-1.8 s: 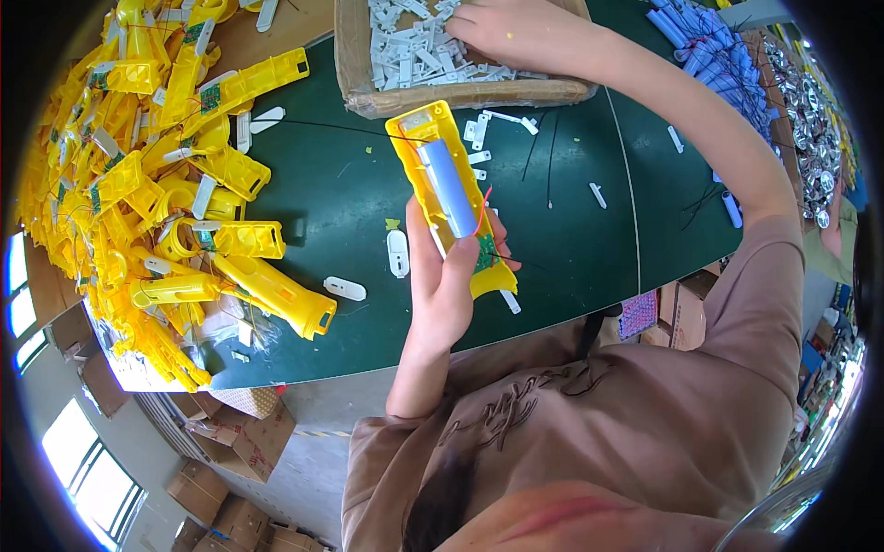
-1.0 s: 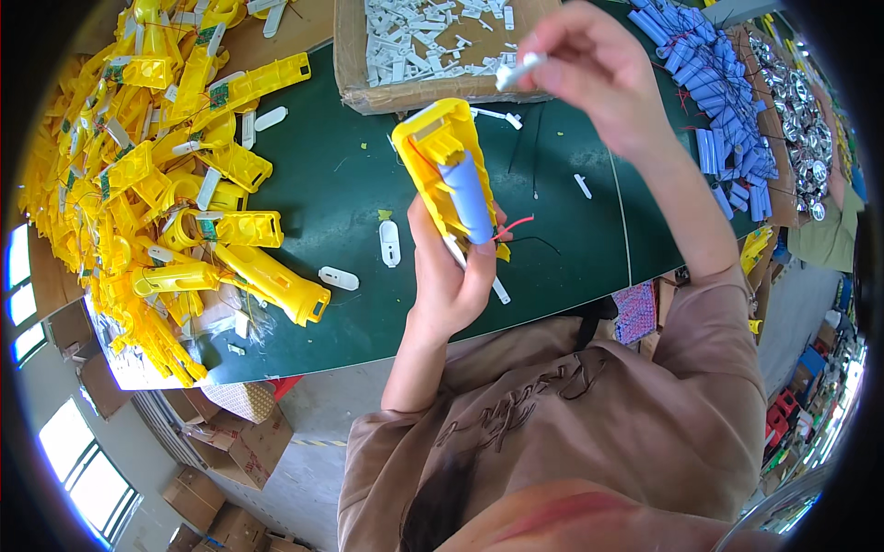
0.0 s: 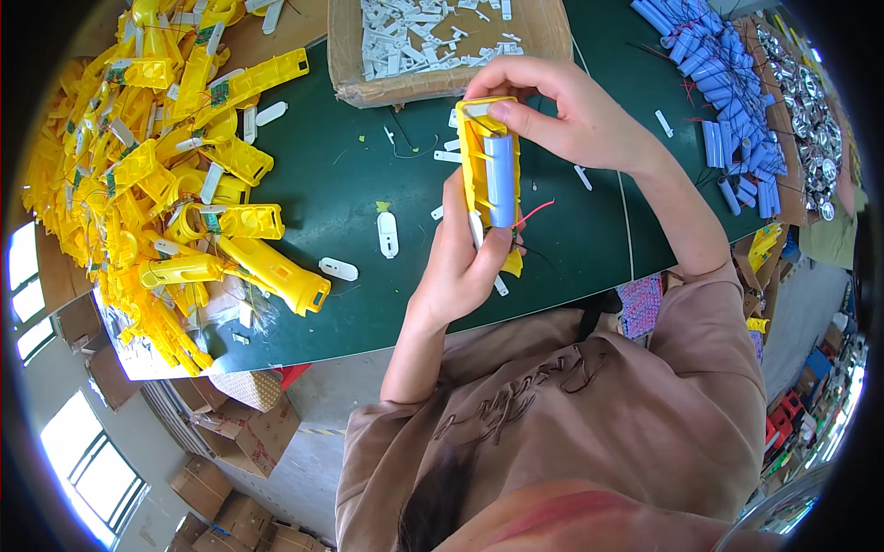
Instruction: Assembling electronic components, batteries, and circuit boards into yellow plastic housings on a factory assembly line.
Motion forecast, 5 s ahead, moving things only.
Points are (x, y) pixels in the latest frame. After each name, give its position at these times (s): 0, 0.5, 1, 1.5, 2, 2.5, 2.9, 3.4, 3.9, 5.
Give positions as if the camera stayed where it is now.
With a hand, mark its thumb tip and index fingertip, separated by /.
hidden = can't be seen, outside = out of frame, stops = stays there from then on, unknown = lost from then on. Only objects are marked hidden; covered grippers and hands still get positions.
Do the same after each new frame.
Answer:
yellow plastic housing with blue battery: (489, 177) (482, 75) outside outside outside outside hidden hidden hidden hidden
small white plastic clip: (482, 109) (438, 14) hidden hidden hidden hidden hidden hidden hidden hidden
yellow plastic housing with circuit board: hidden hidden hidden (167, 49) (364, 9) (258, 84) (459, 118) (550, 179) (570, 239) (529, 186)
white wired plastic piece: hidden hidden hidden hidden hidden (564, 259) (678, 148) (594, 138) (608, 151) hidden
left hand: (498, 225)/(479, 165) (505, 160)/(437, 85) (247, 105)/(244, 59) (187, 86)/(156, 63) (250, 120)/(274, 27) (213, 162)/(310, 35) (420, 134)/(479, 111) (541, 203)/(534, 196) (552, 235)/(590, 244) (521, 213)/(511, 158)
right hand: (490, 119)/(465, 96) (473, 78)/(470, 6) outside outside (509, 129)/(428, 118) (554, 285)/(506, 233) (664, 184)/(610, 149) (609, 133)/(606, 185) (604, 163)/(605, 142) (565, 193)/(548, 189)

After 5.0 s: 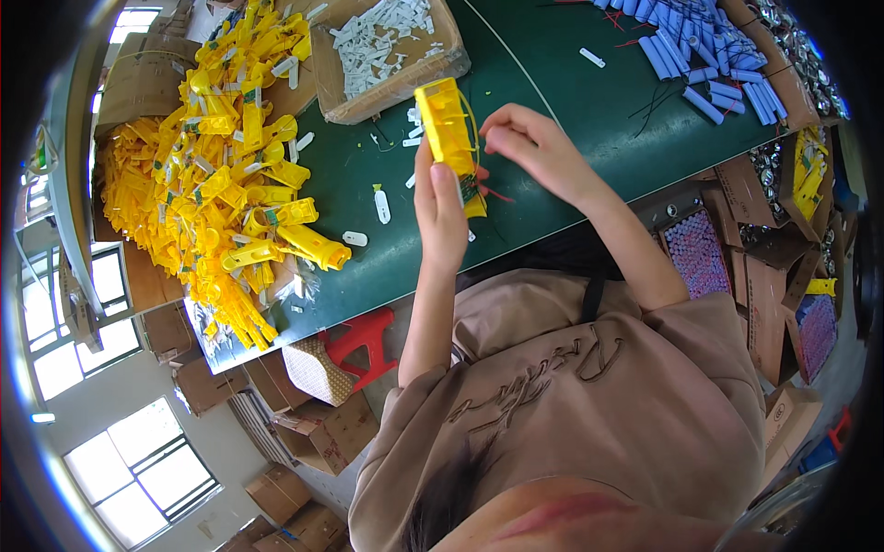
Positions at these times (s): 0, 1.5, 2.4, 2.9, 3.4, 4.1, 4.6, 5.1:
yellow plastic housing with circuit board: (452, 142) (443, 91) (446, 106) (452, 108) (454, 107) (459, 107) (448, 107) (410, 122)
blue cylindrical battery: hidden hidden (656, 47) (595, 47) (564, 59) (459, 91) (450, 95) (405, 108)
left hand: (437, 160)/(440, 128) (461, 107)/(437, 81) (456, 129)/(457, 94) (460, 130)/(460, 95) (465, 131)/(463, 95) (477, 131)/(460, 88) (472, 130)/(444, 90) (418, 139)/(408, 110)
right hand: (483, 140)/(481, 144) (473, 126)/(481, 123) (677, 74)/(654, 60) (601, 62)/(590, 40) (566, 69)/(540, 39) (444, 89)/(450, 69) (437, 91)/(439, 74) (439, 49)/(428, 1)

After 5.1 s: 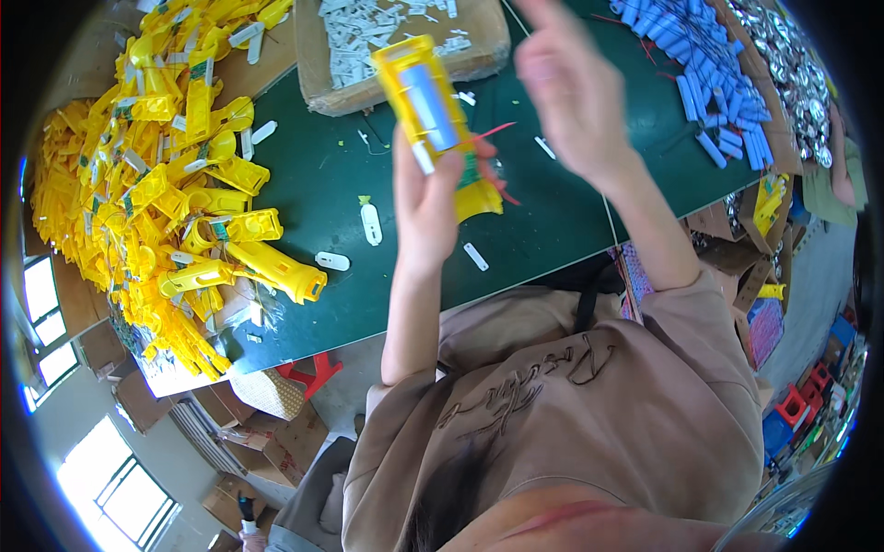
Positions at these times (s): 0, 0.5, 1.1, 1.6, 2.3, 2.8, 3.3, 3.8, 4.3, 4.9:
yellow plastic housing with circuit board: (435, 127) (294, 162) (304, 175) (381, 215) (459, 201) (483, 191) (439, 61) outside outside outside
blue cylindrical battery: (431, 108) (303, 159) (320, 154) (381, 175) (464, 180) (485, 173) (449, 59) hidden hidden hidden
small white plastic clip: hidden hidden (386, 30) (474, 81) (455, 112) (464, 106) (412, 21) hidden hidden hidden
yellow plastic housing with circuit board: hidden hidden hidden hidden hidden (199, 89) (199, 89) (202, 86) (188, 97) (232, 196)
left hand: (448, 152)/(430, 110) (333, 186)/(335, 154) (357, 189)/(343, 152) (418, 225)/(392, 171) (477, 235)/(446, 160) (488, 230)/(477, 162) (488, 120)/(447, 76) (218, 109)/(187, 106) (195, 138)/(173, 138) (256, 264)/(172, 163)
right hand: (536, 54)/outside (392, 32)/(400, 27) (392, 42)/(383, 46) (491, 116)/(439, 96) (483, 108)/(448, 78) (478, 106)/(464, 87) (427, 84)/(426, 17) outside outside (356, 246)/(306, 168)

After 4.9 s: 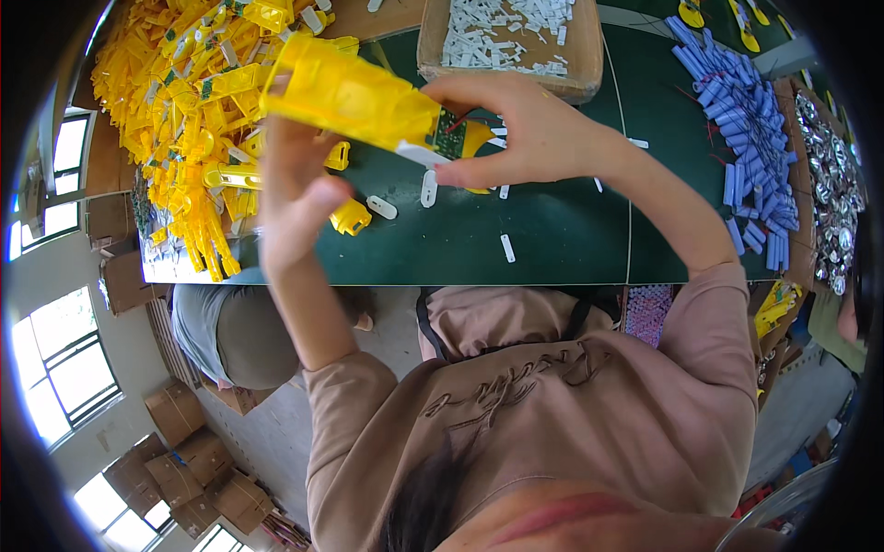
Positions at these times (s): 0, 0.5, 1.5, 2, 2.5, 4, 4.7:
yellow plastic housing with circuit board: (373, 108) (354, 119) (429, 124) (459, 141) (498, 158) (556, 208) (544, 202)
white wired plastic piece: hidden (561, 246) (607, 183) (628, 209) (642, 126) (593, 120) (565, 106)
left hand: (369, 167)/(319, 59) (419, 177)/(369, 67) (387, 114)/(435, 82) (425, 128)/(464, 114) (474, 145)/(499, 133) (533, 188)/(561, 174) (511, 185)/(553, 176)
right hand: (444, 190)/(421, 116) (551, 216)/(540, 220) (633, 213)/(614, 185) (627, 197)/(591, 162) (663, 150)/(646, 121) (592, 129)/(589, 121) (563, 152)/(549, 121)

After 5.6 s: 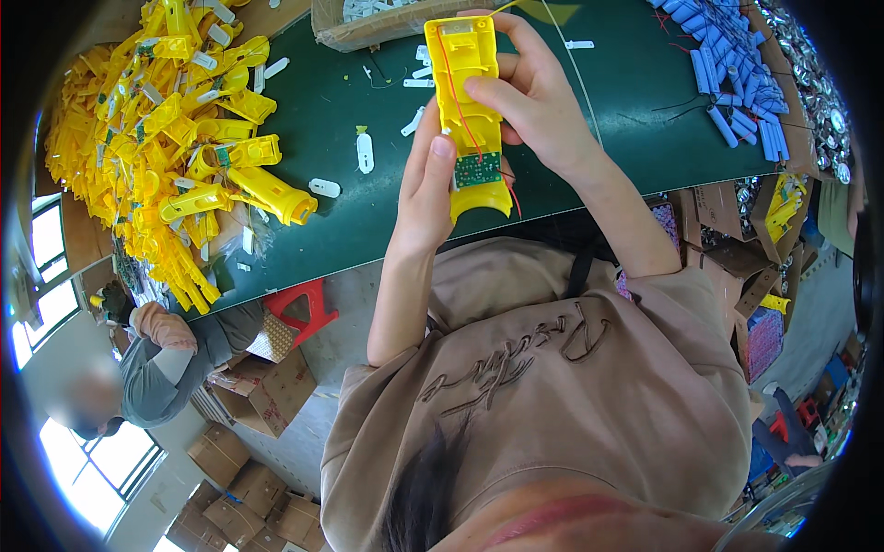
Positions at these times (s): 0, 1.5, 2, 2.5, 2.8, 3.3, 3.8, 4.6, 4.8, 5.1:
yellow plastic housing with circuit board: (470, 117) (391, 89) (386, 80) (372, 69) (374, 68) (376, 53) (459, 72) stops
blue cylindrical battery: hidden hidden hidden hidden hidden hidden (659, 2) (603, 23) (596, 25) (608, 39)
left hand: (437, 128)/(454, 83) (399, 113)/(380, 82) (381, 103)/(379, 76) (378, 85)/(368, 61) (392, 84)/(373, 59) (394, 79)/(383, 53) (462, 105)/(456, 57) (462, 109)/(452, 58) (460, 107)/(456, 60) (460, 107)/(458, 61)
right hand: (463, 83)/(460, 30) (415, 87)/(415, 100) (415, 105)/(429, 109) (410, 116)/(419, 110) (412, 114)/(419, 107) (412, 110)/(421, 103) (659, 13)/(658, 6) (606, 12)/(606, 2) (611, 29)/(589, 11) (608, 50)/(606, 30)

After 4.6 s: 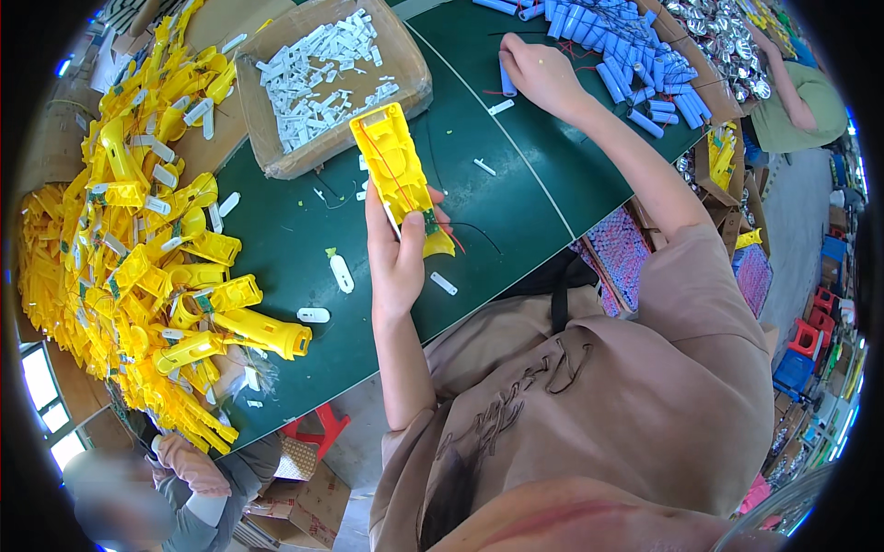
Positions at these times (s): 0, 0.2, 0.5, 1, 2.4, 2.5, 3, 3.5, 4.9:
yellow plastic housing with circuit board: (401, 179) (398, 181) (398, 180) (397, 177) (392, 179) (388, 183) (392, 186) (390, 188) (366, 201)
blue cylindrical battery: (507, 73) (502, 79) (517, 89) (534, 99) (393, 168) (389, 168) (384, 168) (382, 169) (357, 192)
left hand: (413, 212)/(389, 165) (411, 212)/(393, 167) (411, 212)/(396, 168) (414, 206)/(393, 162) (412, 202)/(382, 161) (409, 201)/(383, 164) (406, 202)/(387, 169) (403, 207)/(389, 176) (373, 218)/(365, 190)
right hand: (507, 61)/(504, 50) (516, 78)/(492, 68) (519, 99)/(512, 81) (527, 88)/(525, 76) (378, 164)/(384, 146) (375, 164)/(378, 145) (377, 155)/(351, 121) (524, 78)/(509, 49) (503, 8)/outside

